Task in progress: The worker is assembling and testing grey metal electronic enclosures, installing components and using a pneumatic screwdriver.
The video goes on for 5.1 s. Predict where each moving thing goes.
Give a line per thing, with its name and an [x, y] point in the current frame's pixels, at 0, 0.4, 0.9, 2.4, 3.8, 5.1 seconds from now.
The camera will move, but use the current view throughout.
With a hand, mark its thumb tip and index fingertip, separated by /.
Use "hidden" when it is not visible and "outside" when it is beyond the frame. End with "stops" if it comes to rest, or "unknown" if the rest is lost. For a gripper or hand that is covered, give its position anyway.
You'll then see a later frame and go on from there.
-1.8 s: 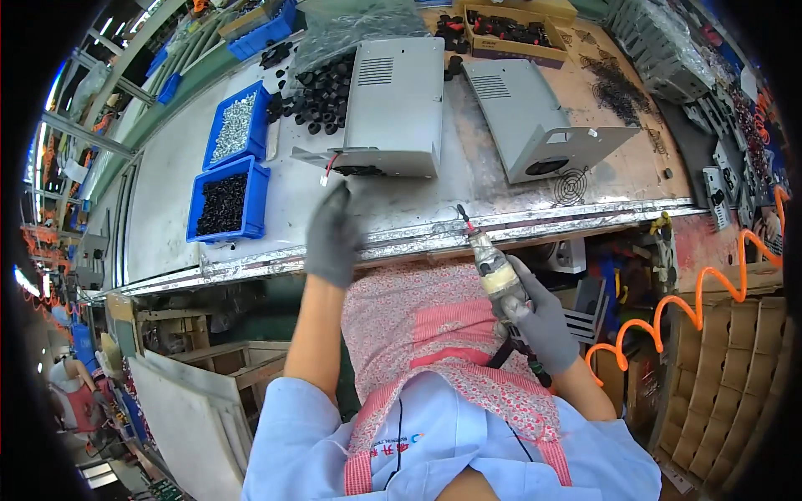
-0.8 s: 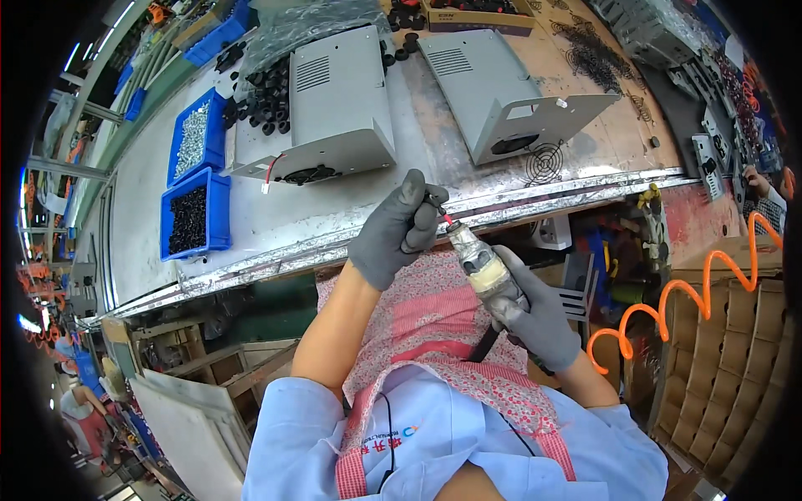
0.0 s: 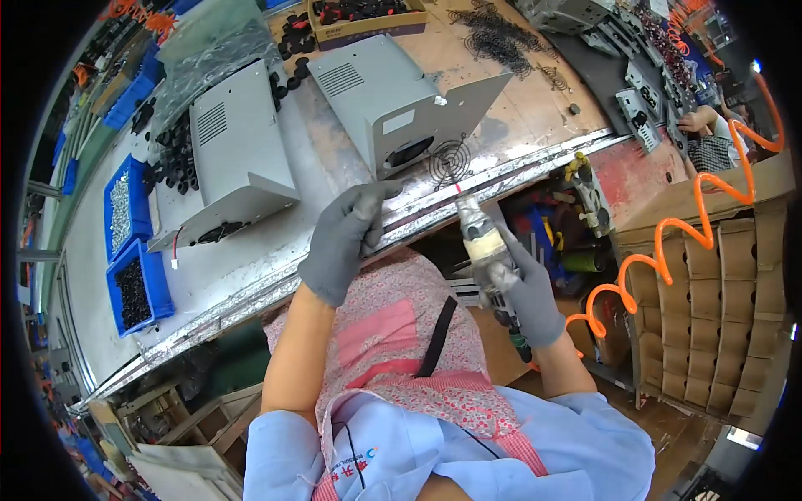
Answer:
pneumatic screwdriver: [489, 254] [502, 231] [501, 231] [506, 246] [497, 252] [431, 293]
grey metal enclosure with fan: [388, 106] [388, 106] [388, 106] [384, 120] [391, 123] [388, 126]
round black wire fan guard: [449, 162] [449, 162] [436, 158] [429, 168] [418, 179] [420, 177]
left hand: [377, 196]/[392, 192] [435, 185]/[422, 174] [427, 177]/[421, 171] [426, 152]/[427, 158] [407, 159]/[418, 141] [333, 220]/[349, 197]
right hand: [490, 270]/[493, 229] [504, 237]/[507, 205] [504, 241]/[505, 207] [513, 267]/[515, 216] [523, 244]/[493, 220] [441, 311]/[430, 258]

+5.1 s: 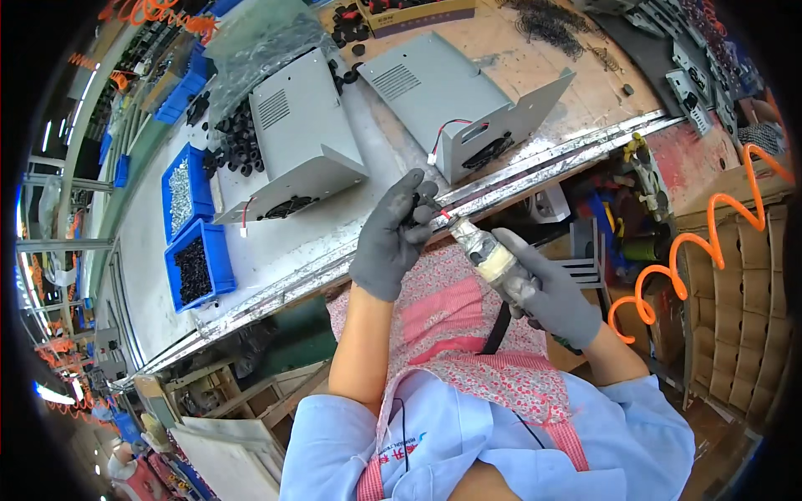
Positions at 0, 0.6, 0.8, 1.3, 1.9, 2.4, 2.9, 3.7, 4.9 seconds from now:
pneumatic screwdriver: [499, 267] [498, 268] [499, 269] [499, 267] [509, 260] [513, 264] [522, 259] [530, 264] [506, 273]
left hand: [403, 194]/[418, 173] [419, 193]/[429, 172] [422, 191]/[431, 173] [416, 194]/[430, 175] [404, 190]/[423, 170] [470, 196]/[462, 143] [470, 182]/[455, 147] [468, 185]/[453, 160] [392, 187]/[416, 175]
right hand: [508, 284]/[498, 233] [511, 284]/[498, 238] [511, 285]/[499, 238] [510, 286]/[499, 237] [520, 282]/[506, 222] [524, 287]/[510, 233] [529, 282]/[520, 228] [567, 247]/[511, 232] [521, 289]/[505, 239]

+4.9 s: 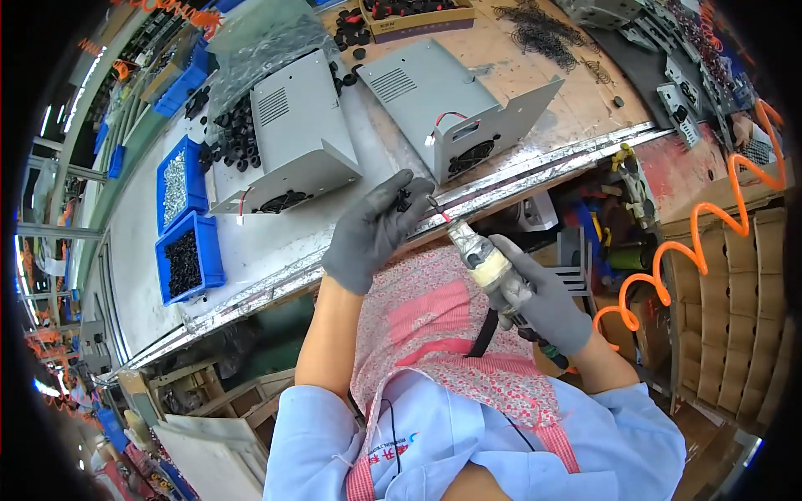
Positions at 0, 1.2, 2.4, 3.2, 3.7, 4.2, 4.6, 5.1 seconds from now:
pneumatic screwdriver: [494, 273] [485, 276] [504, 259] [502, 264] [486, 268] [481, 270] [477, 270] [490, 268]
handful of black screws: [402, 200] hidden hidden [398, 187] [397, 203] [399, 213] [404, 217] [416, 221]
left hand: [385, 188]/[409, 178] [402, 190]/[420, 189] [415, 158]/[430, 172] [378, 158]/[412, 161] [388, 190]/[406, 176] [388, 185]/[411, 183] [389, 181]/[414, 184] [400, 181]/[433, 184]
right hand: [508, 289]/[493, 241] [497, 293]/[485, 246] [511, 267]/[506, 230] [510, 270]/[500, 236] [498, 282]/[486, 240] [495, 291]/[484, 240] [491, 288]/[480, 239] [503, 285]/[491, 235]

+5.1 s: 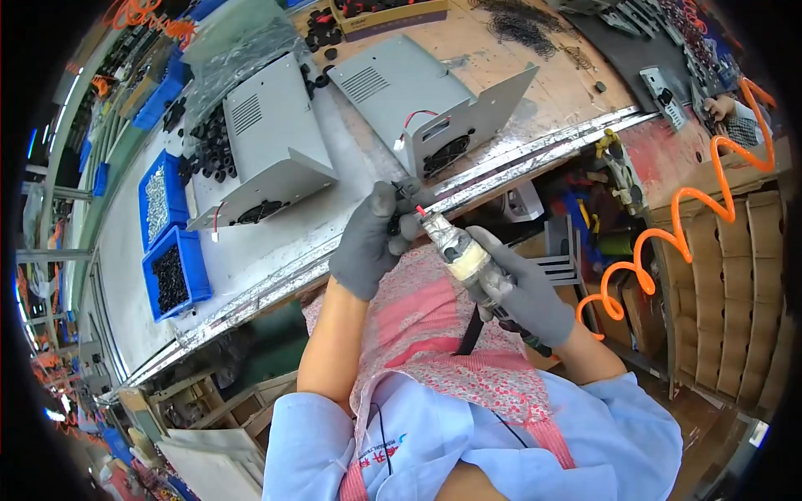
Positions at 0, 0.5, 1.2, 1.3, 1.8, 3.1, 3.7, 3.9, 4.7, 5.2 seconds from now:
pneumatic screwdriver: [472, 266] [515, 237] [529, 229] [532, 228] [533, 219] [600, 190] [633, 164] [675, 127] [628, 123] [628, 123]
grey metal enclosure with fan: [421, 104] [419, 102] [419, 101] [420, 101] [420, 100] [416, 104] [416, 104] [416, 104] [387, 132] [390, 140]
left hand: [375, 183]/[411, 183] [440, 173]/[426, 154] [445, 177]/[429, 155] [446, 178]/[429, 156] [447, 176]/[433, 166] [168, 274]/[162, 256] [291, 257]/[296, 247] [421, 208]/[396, 167] [388, 229]/[379, 188] [401, 234]/[383, 196]
right hand: [487, 283]/[472, 232] [522, 243]/[517, 212] [540, 231]/[531, 205] [541, 232]/[535, 198] [548, 217]/[535, 187] [607, 208]/[611, 171] [641, 170]/[642, 157] [629, 145]/[628, 133] [403, 6]/outside [363, 22]/[355, 13]

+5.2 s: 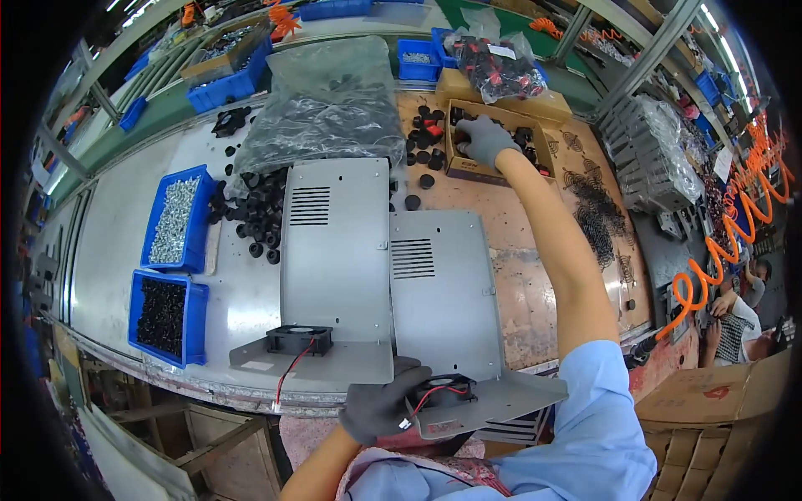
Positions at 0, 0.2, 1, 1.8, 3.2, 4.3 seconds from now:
grey metal enclosure with fan: [445, 307] [447, 307] [449, 308] [452, 299] [439, 327] [429, 345]
red and black rocker switch: hidden hidden hidden [498, 456] [455, 380] [450, 413]
red and black rocker switch: hidden hidden hidden hidden [509, 405] [338, 371]
left hand: [426, 406]/[424, 371] [423, 404]/[427, 369] [427, 396]/[428, 371] [434, 385]/[429, 355] [463, 399]/[449, 351] [254, 355]/[249, 315]
right hand: [463, 146]/[460, 129] [468, 148]/[471, 129] [480, 153]/[487, 142] [523, 449]/[497, 428] [470, 396]/[494, 381] [329, 407]/[294, 395]

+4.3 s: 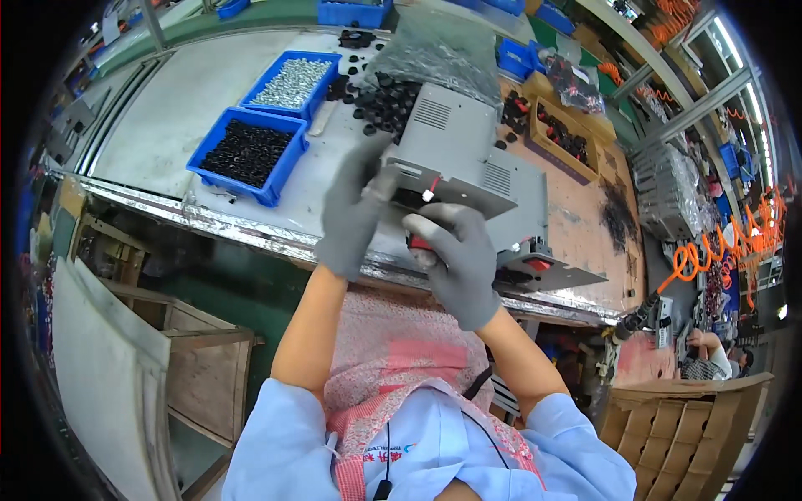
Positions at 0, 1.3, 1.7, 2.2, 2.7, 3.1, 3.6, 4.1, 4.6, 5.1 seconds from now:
grey metal enclosure with fan: [524, 219] [524, 219] [524, 219] [524, 219] [524, 219] [467, 165] outside [135, 109] stops
grey metal enclosure with fan: [449, 150] [436, 148] [454, 154] [428, 146] [145, 67] [100, 120] stops
red and black rocker switch: [420, 242] [420, 205] hidden hidden hidden [86, 135] [86, 135] [86, 135] [86, 135] hidden
flat grey pallet board: [175, 113] [175, 113] [175, 113] [175, 113] [175, 113] [175, 113] [175, 113] [181, 95] [157, 107] [139, 104]
left hand: [395, 172]/[389, 150] [420, 198]/[413, 163] [447, 220]/[450, 165] [375, 138]/[362, 125] [154, 88]/[152, 76] [344, 129]/[357, 82] [189, 87]/[193, 74] [184, 175]/[167, 160] [159, 180]/[152, 175] [163, 195]/[160, 187]
right hand: [426, 251]/[416, 216] [428, 202]/[448, 186] [536, 274]/[562, 248] [546, 299]/[560, 289] [561, 299]/[575, 296] [540, 269]/[540, 264] [428, 235]/[419, 226] [432, 257]/[430, 242] stops

